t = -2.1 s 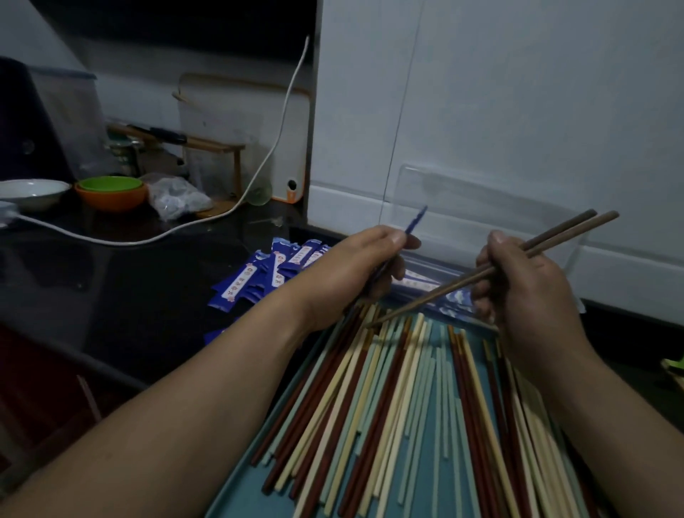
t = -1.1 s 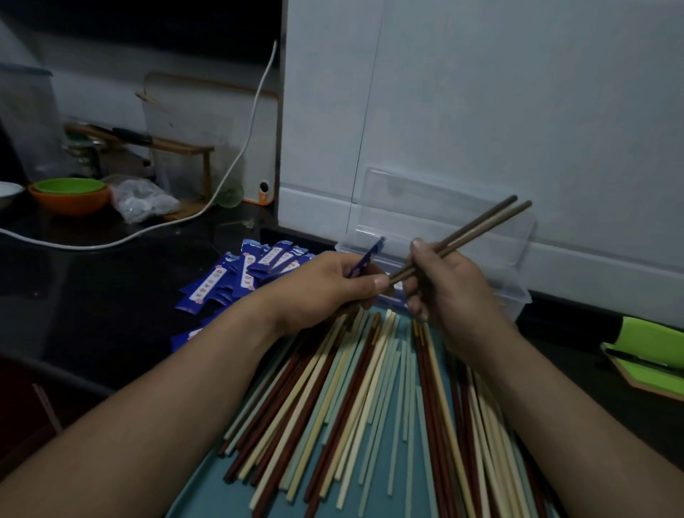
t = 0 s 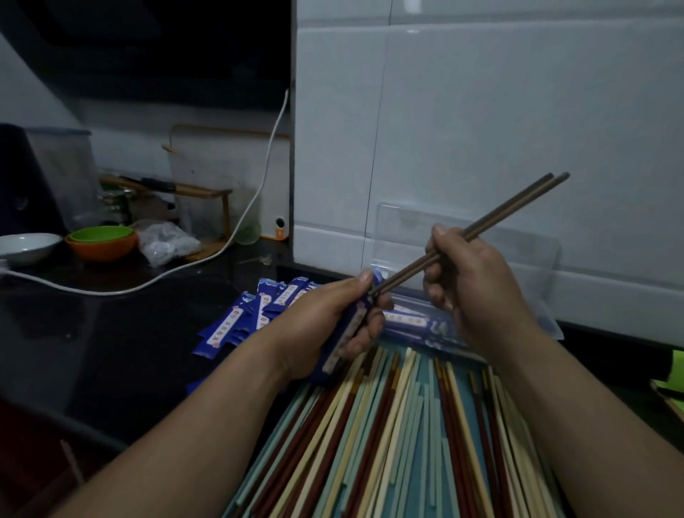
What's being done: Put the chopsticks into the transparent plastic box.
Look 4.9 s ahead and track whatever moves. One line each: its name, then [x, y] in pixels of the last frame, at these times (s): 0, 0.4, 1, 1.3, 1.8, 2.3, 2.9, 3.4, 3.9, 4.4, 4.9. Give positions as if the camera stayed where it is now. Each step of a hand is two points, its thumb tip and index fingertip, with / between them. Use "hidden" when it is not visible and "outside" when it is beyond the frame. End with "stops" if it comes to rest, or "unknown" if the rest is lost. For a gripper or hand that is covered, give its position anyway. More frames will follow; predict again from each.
pair of brown wooden chopsticks: [468, 234] [483, 233] [468, 237] [420, 261] [393, 280] [407, 290] [446, 259] [450, 246] [460, 282] [462, 310] [462, 310]
blue paper chopstick sleeve: [347, 329] [346, 338] [345, 357] [344, 349] [341, 350] [341, 358] [384, 277] [393, 260] [407, 297] [411, 316] [411, 316]
left hand: [371, 272]/[390, 305] [372, 277]/[401, 319] [382, 295]/[409, 338] [384, 293]/[398, 342] [380, 295]/[402, 314] [386, 306]/[405, 329] [332, 243]/[390, 276] [336, 247]/[364, 270] [337, 251]/[360, 270] [337, 250]/[363, 270] [393, 320]/[388, 335]
right hand: [437, 227]/[429, 248] [454, 222]/[445, 243] [443, 226]/[438, 250] [393, 254]/[392, 279] [401, 253]/[380, 271] [457, 239]/[441, 229] [518, 228]/[506, 234] [500, 229]/[498, 237] [523, 250]/[519, 240] [492, 261]/[483, 250] [392, 303]/[401, 323]

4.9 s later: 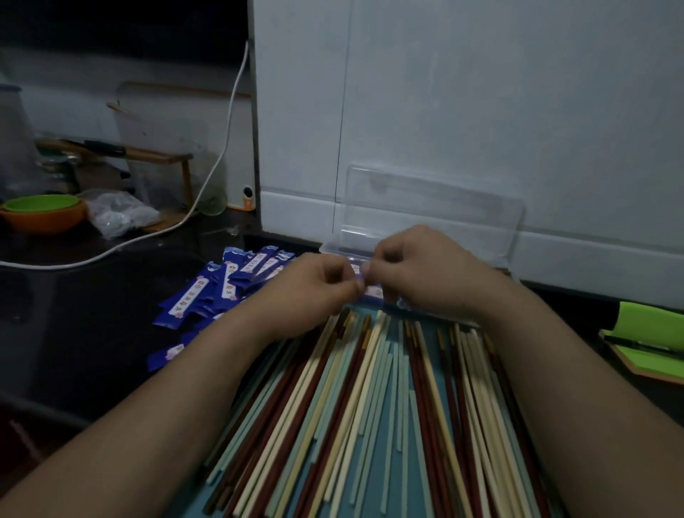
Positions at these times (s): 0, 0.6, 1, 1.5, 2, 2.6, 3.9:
pair of mint green chopsticks: [402, 387] [402, 387] [402, 387] [404, 405] [409, 402] [388, 343] [373, 260]
left hand: [362, 281]/[358, 297] [387, 345]/[367, 330] [380, 343]/[381, 338] [374, 323]/[372, 325] [383, 334]/[373, 340] [392, 306]/[386, 339] [347, 260]/[365, 288]
right hand: [361, 264]/[370, 284] [387, 331]/[403, 326] [391, 333]/[410, 340] [383, 323]/[398, 333] [383, 334]/[396, 336] [373, 261]/[369, 286] [380, 217]/[370, 240]

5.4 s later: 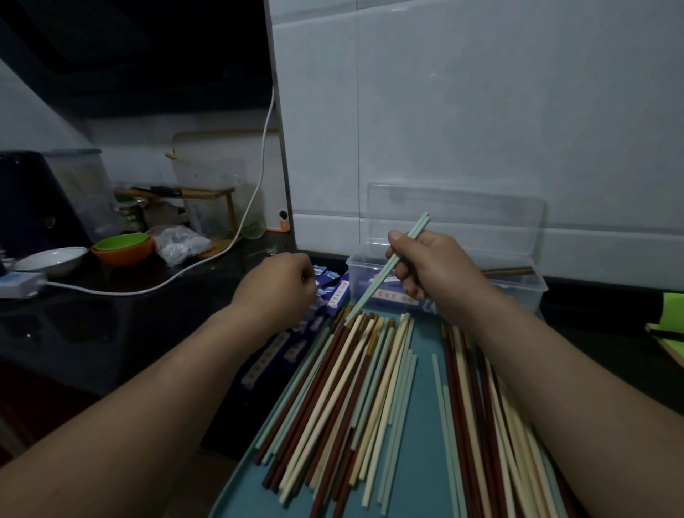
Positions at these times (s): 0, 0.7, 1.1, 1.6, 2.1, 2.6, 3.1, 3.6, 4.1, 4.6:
pair of mint green chopsticks: [387, 269] [375, 277] [404, 246] [442, 221] [378, 255] [372, 260] [453, 223] hidden hidden hidden
blue paper chopstick sleeve: [269, 356] [297, 326] [340, 288] [355, 272] [355, 267] [362, 260] [427, 230] [412, 290] [400, 279] [394, 273]
left hand: [312, 273]/[313, 279] [292, 338]/[280, 330] [346, 294]/[347, 280] [358, 279]/[363, 262] [358, 272]/[365, 254] [368, 259]/[371, 243] [353, 243]/[351, 224] [345, 249]/[345, 237] [347, 251]/[347, 239] [348, 251]/[350, 242]
right hand: [396, 232]/[386, 256] [379, 240]/[373, 265] [419, 211]/[407, 233] [463, 188]/[447, 209] [381, 236]/[378, 251] [388, 226]/[380, 255] [481, 209]/[476, 214] [470, 263]/[463, 273] [446, 265]/[465, 284] [454, 263]/[459, 275]

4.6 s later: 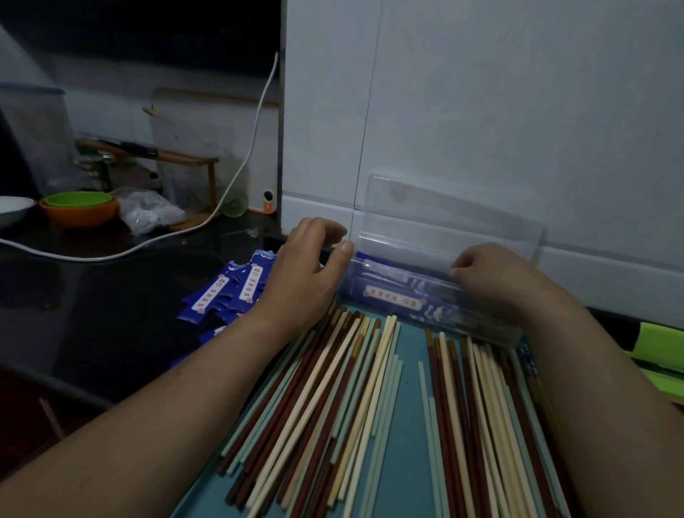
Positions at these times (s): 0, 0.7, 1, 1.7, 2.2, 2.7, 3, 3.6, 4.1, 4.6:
pair of mint green chopsticks: hidden [354, 381] [354, 381] [354, 381] [356, 386] [373, 333] [391, 262] [383, 273] [381, 273] [388, 266]
blue paper chopstick sleeve: hidden hidden hidden hidden hidden hidden hidden [280, 305] [288, 296] [326, 251]
left hand: [344, 243]/[346, 234] [367, 256]/[366, 257] [360, 287]/[355, 294] [389, 362]/[374, 333] [398, 339]/[373, 328] [397, 293]/[388, 307] [381, 268]/[392, 297] [282, 314]/[276, 303] [292, 304]/[282, 300] [320, 259]/[318, 257]
right hand: [448, 269]/[452, 282] [417, 218]/[417, 253] [376, 272]/[389, 295] [397, 330]/[400, 343] [396, 323]/[401, 342] [370, 271]/[370, 297] [397, 224]/[390, 247] [376, 238]/[373, 269] [375, 241]/[370, 271] [384, 235]/[376, 264]

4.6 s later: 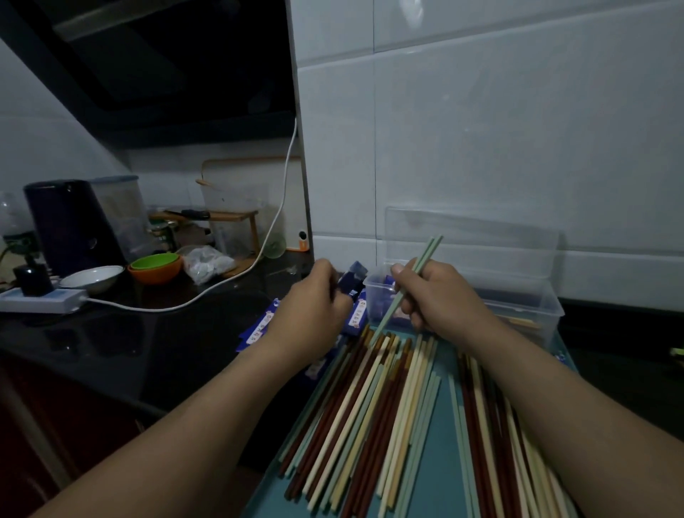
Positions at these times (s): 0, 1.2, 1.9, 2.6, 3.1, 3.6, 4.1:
pair of mint green chopsticks: [405, 289] [437, 247] [400, 282] [440, 250] hidden hidden hidden
blue paper chopstick sleeve: [347, 283] [376, 293] [387, 287] [418, 256] [419, 301] stops
left hand: [346, 290]/[344, 288] [393, 299]/[391, 282] [403, 296]/[396, 288] [405, 270]/[407, 246] [425, 277]/[436, 247] [404, 275]/[416, 265] [326, 335]/[327, 341]
right hand: [398, 262]/[395, 289] [431, 226]/[421, 252] [406, 252]/[391, 273] [454, 234]/[455, 244] [493, 230]/[485, 233] [433, 249]/[426, 253] [400, 349]/[399, 354]

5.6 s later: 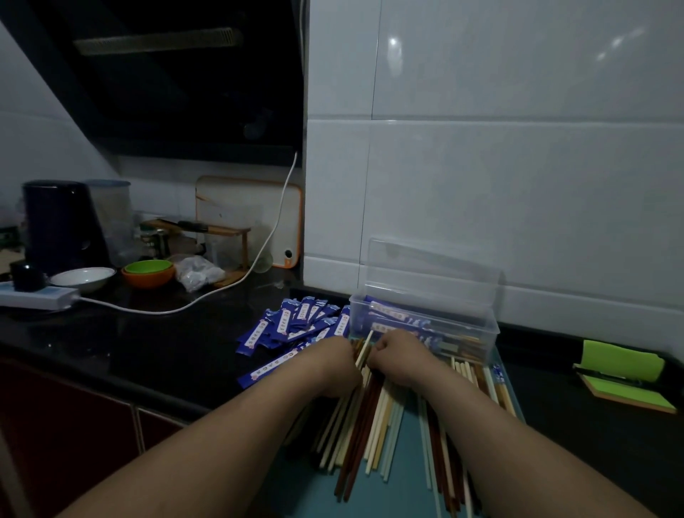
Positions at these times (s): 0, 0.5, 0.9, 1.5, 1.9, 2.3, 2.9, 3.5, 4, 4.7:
pair of cream bamboo chopsticks: [347, 393] [352, 379] [360, 365] [372, 325] [383, 326] [401, 304] [400, 306] [409, 309] [429, 291] [436, 289]
blue paper chopstick sleeve: hidden hidden hidden hidden [284, 358] [284, 358] [302, 340] [360, 319] [359, 327] [365, 325]
left hand: [356, 375]/[353, 369] [364, 360]/[357, 373] [368, 351]/[366, 363] [359, 330]/[370, 350] [367, 337]/[378, 352] [350, 318]/[356, 325] [297, 323]/[281, 317] [355, 325]/[353, 329] [354, 339]/[353, 329] [354, 338]/[356, 326]
right hand: [371, 357]/[374, 368] [374, 341]/[372, 352] [383, 319]/[375, 325] [387, 301]/[379, 310] [377, 312]/[373, 326] [387, 303]/[377, 318] [386, 307]/[376, 321] [393, 307]/[383, 324] [419, 285]/[405, 299] [426, 281]/[410, 295]

